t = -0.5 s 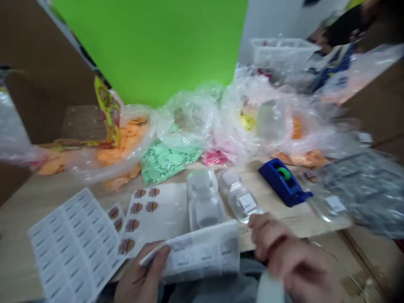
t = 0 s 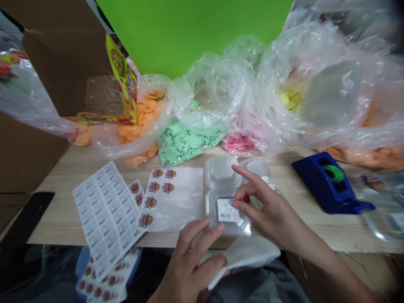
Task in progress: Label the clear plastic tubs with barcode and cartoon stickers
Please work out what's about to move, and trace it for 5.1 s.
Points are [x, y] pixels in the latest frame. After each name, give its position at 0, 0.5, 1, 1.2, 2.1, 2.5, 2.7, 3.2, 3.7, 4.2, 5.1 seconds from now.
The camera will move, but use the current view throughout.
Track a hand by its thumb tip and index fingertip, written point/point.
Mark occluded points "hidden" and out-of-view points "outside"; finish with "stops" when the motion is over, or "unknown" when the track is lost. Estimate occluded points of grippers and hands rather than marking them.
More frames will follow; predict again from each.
folded barcode label sheet: [245, 254] [240, 253] [253, 249] [254, 251] [212, 258] [204, 251] [222, 257] [237, 261] [243, 266] [254, 260] [215, 258]
clear plastic clamshell tub: [225, 197] [222, 189] [222, 175] [294, 171] [259, 194] [259, 194] [259, 194] [259, 194] [259, 194] [259, 194] hidden
clear plastic clamshell tub: hidden hidden hidden [225, 194] [225, 194] [225, 194] [225, 194] [225, 194] [226, 191] [233, 181] [268, 196]
white barcode sticker: [228, 210] [225, 205] [237, 177] [305, 178] [273, 205] [273, 205] hidden hidden hidden hidden hidden
white barcode sticker: hidden hidden hidden hidden hidden [211, 269] [245, 229] [227, 210] [232, 190] [245, 186] [278, 205]
left hand: [218, 259]/[223, 264] [211, 251]/[217, 250] [232, 250]/[231, 251] [234, 255]/[235, 257] [200, 258]/[206, 257] [194, 242]/[196, 250] [199, 246]/[203, 244] [217, 243]/[221, 243] [216, 258]/[221, 256] [237, 241]/[240, 241] [217, 249]/[218, 256]
right hand: [236, 203]/[235, 169] [233, 229]/[223, 198] [249, 193]/[235, 170] [302, 199]/[285, 162] [230, 254]/[224, 246] [239, 284]/[226, 287] [253, 225]/[250, 228] [238, 198]/[235, 187] [229, 204]/[224, 185] [252, 197]/[239, 180] [231, 258]/[220, 246]

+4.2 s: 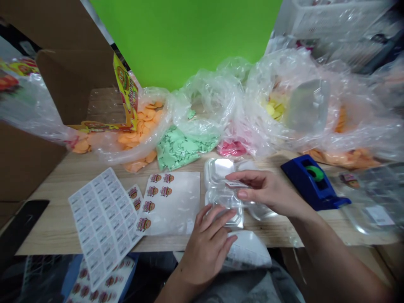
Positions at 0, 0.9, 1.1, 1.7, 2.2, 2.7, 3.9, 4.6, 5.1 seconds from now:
folded barcode label sheet: [246, 251] [211, 250] [214, 246] [214, 244] [243, 259] [246, 269] [216, 240] [211, 247] [212, 247]
clear plastic clamshell tub: [226, 180] [254, 189] [254, 189] [254, 189] [254, 189] [254, 189] hidden hidden hidden
clear plastic clamshell tub: hidden [221, 193] [221, 193] [221, 193] [221, 193] [220, 191] [252, 186] stops
white barcode sticker: [235, 183] [265, 199] [265, 199] [265, 199] [265, 199] [265, 199] hidden hidden hidden
white barcode sticker: hidden hidden hidden [220, 302] [223, 205] [224, 200] hidden [264, 197] [264, 197]
left hand: [231, 235]/[234, 235] [213, 241]/[214, 249] [196, 243]/[218, 238] [201, 239]/[213, 233] [214, 241]/[219, 251] [209, 255]/[220, 249] [179, 239]/[176, 233] [162, 223]/[167, 229] [172, 238]/[178, 243]
right hand: [241, 191]/[231, 178] [226, 248]/[215, 237] [225, 254]/[212, 250] [226, 278]/[229, 280] [226, 203]/[222, 180] [225, 221]/[219, 194] [251, 228]/[254, 197] [247, 234]/[244, 237] [238, 243]/[235, 248]

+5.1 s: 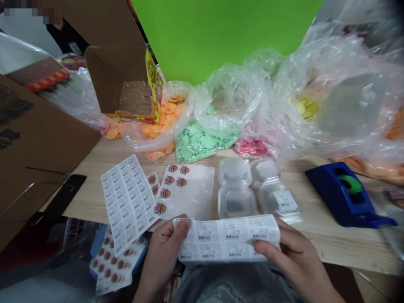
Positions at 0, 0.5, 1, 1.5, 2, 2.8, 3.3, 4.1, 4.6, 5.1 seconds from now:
folded barcode label sheet: [226, 239] [227, 236] [220, 235] [243, 249] [247, 251] [256, 250] [241, 235] [218, 238] [250, 264] [247, 268]
clear plastic clamshell tub: [236, 189] [236, 189] [236, 189] [236, 189] [238, 187] [325, 162] [289, 187] [274, 180] stops
white barcode sticker: hidden hidden hidden [240, 204] [241, 201] [279, 208] [311, 214] [287, 198] stops
left hand: [188, 224]/[192, 230] [193, 230]/[195, 237] [192, 221]/[191, 231] [226, 251]/[228, 253] [229, 238]/[229, 242] [242, 236]/[240, 239] [216, 231]/[220, 238] [204, 225]/[205, 234] [229, 243]/[228, 244] [221, 241]/[223, 244]
right hand: [254, 241]/[250, 244] [261, 233]/[260, 218] [265, 249]/[261, 245] [245, 195]/[246, 176] [245, 202]/[243, 183] [324, 183]/[292, 152] [287, 216]/[274, 202] [257, 253]/[244, 254] [240, 197]/[239, 177] [237, 217]/[233, 190]

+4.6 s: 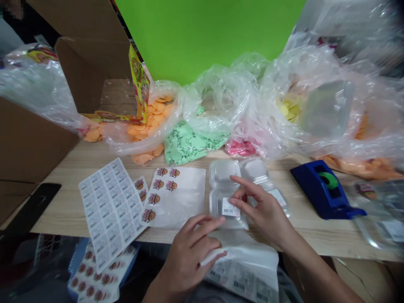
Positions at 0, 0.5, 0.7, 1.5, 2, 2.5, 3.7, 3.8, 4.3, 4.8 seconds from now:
folded barcode label sheet: [243, 268] [240, 272] [244, 269] [243, 233] [218, 240] [252, 262] [257, 255] [259, 252] [255, 231] [259, 236]
clear plastic clamshell tub: [227, 193] [226, 191] [227, 190] [264, 186] stops
clear plastic clamshell tub: hidden hidden hidden [228, 190] [228, 190] [228, 190] [232, 180] [232, 172] [229, 169] [230, 167]
white barcode sticker: [231, 207] [230, 205] [233, 192] [276, 198] stops
white barcode sticker: hidden hidden hidden hidden hidden [233, 206] [240, 179] [250, 172] [238, 173] [227, 173]
left hand: [221, 248]/[221, 249] [214, 246]/[216, 249] [216, 254]/[218, 257] [209, 226]/[211, 233] [205, 229]/[215, 239] [228, 269]/[227, 254] [236, 236]/[233, 240] [235, 233]/[233, 239] [220, 232]/[227, 235] [221, 229]/[227, 234]
right hand: [231, 199]/[230, 179] [229, 221]/[225, 192] [231, 207]/[226, 183] [285, 211]/[278, 194] [245, 242]/[235, 244] [245, 195]/[250, 194] [243, 191]/[234, 175] [259, 186]/[247, 170] [268, 172]/[252, 158] [227, 195]/[224, 169]

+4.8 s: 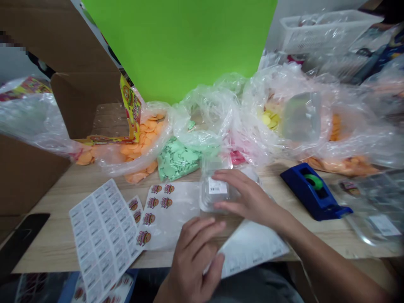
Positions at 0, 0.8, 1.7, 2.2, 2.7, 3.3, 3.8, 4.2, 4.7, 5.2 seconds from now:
folded barcode label sheet: [251, 248] [246, 263] [236, 241] [252, 262] [247, 262] [247, 268] [252, 251] [245, 260] [228, 255] [220, 265]
clear plastic clamshell tub: [218, 181] [270, 141] [245, 192] [245, 192] [245, 192] [245, 192] [245, 192] hidden hidden hidden
clear plastic clamshell tub: hidden [214, 198] [214, 198] [214, 198] [214, 198] [214, 195] [258, 174] [251, 192] stops
white barcode sticker: [218, 186] hidden hidden [260, 205] [260, 205] [260, 205] [260, 205] hidden hidden hidden
white barcode sticker: hidden hidden [217, 272] [243, 214] [215, 211] [216, 199] [273, 181] [267, 204] stops
left hand: [214, 245]/[221, 249] [225, 224]/[222, 234] [202, 261]/[225, 238] [216, 266]/[230, 257] [211, 246]/[216, 251] [210, 258]/[217, 258] [220, 244]/[226, 250] [208, 235]/[203, 250] [193, 234]/[194, 239] [184, 234]/[185, 243]
right hand: [218, 209]/[213, 183] [288, 164]/[260, 139] [235, 258]/[220, 258] [244, 221]/[246, 208] [220, 208]/[216, 188] [217, 213]/[210, 193] [271, 199]/[251, 172] [279, 233]/[262, 197] [260, 239]/[254, 217] [282, 286]/[274, 269]

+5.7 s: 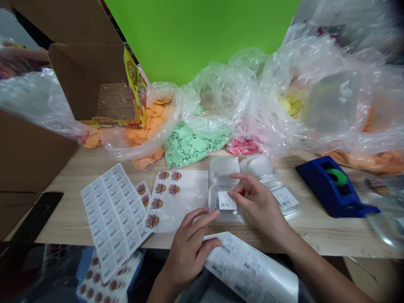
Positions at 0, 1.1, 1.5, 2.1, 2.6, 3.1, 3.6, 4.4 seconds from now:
folded barcode label sheet: [249, 269] [256, 269] [263, 266] [235, 239] [218, 235] [205, 232] [223, 257] [245, 263]
clear plastic clamshell tub: [225, 188] [226, 181] [269, 188] [283, 190] stops
white barcode sticker: [227, 200] [228, 180] [282, 199] [303, 204] stops
white barcode sticker: hidden hidden hidden hidden hidden hidden [274, 249] [225, 195]
left hand: [216, 238]/[217, 238] [227, 230]/[228, 231] [224, 229]/[229, 227] [200, 225]/[199, 231] [193, 230]/[197, 234] [189, 231]/[193, 231] [186, 227]/[190, 230] [221, 224]/[222, 228]
right hand: [231, 191]/[230, 178] [228, 191]/[220, 178] [297, 214]/[277, 185] [258, 232]/[252, 221] [245, 229]/[238, 220] [243, 227]/[232, 226] [265, 233]/[261, 238] [227, 188]/[227, 169]

